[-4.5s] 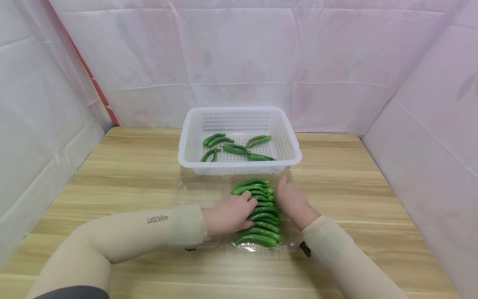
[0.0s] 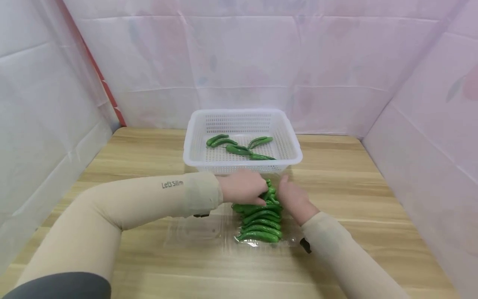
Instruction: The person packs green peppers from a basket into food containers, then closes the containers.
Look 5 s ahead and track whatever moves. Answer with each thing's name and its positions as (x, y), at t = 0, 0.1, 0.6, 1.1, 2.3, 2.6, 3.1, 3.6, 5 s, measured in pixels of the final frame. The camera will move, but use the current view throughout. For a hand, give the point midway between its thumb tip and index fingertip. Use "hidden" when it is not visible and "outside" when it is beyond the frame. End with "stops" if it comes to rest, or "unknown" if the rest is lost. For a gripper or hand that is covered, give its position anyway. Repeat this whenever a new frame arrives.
curved green pepper: (264, 195) (265, 197) (270, 217) (271, 222) (264, 225) (264, 223) (264, 222) (264, 223) (260, 225)
left hand: (269, 206) (270, 209) (275, 228) (275, 230) (264, 229) (265, 224) (264, 226) (265, 224) (241, 142)

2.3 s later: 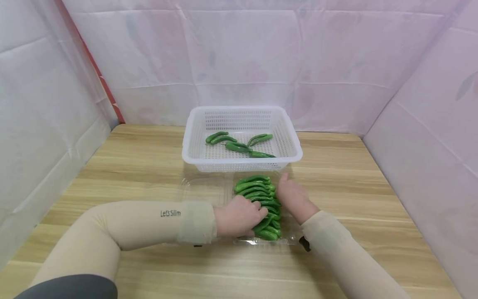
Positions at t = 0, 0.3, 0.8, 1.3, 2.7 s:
left hand: (263, 228) (264, 223) (263, 225) (264, 222) (241, 140)

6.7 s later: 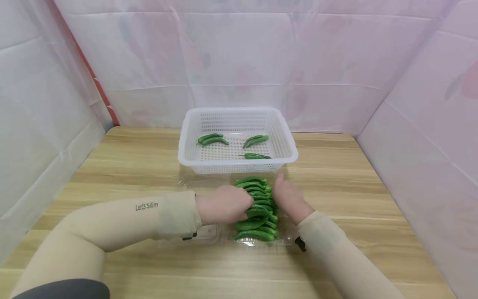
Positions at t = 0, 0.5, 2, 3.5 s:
thick green pepper: (258, 212) (266, 224) (263, 227) (255, 227)
left hand: (251, 219) (258, 232) (259, 233) (259, 190)

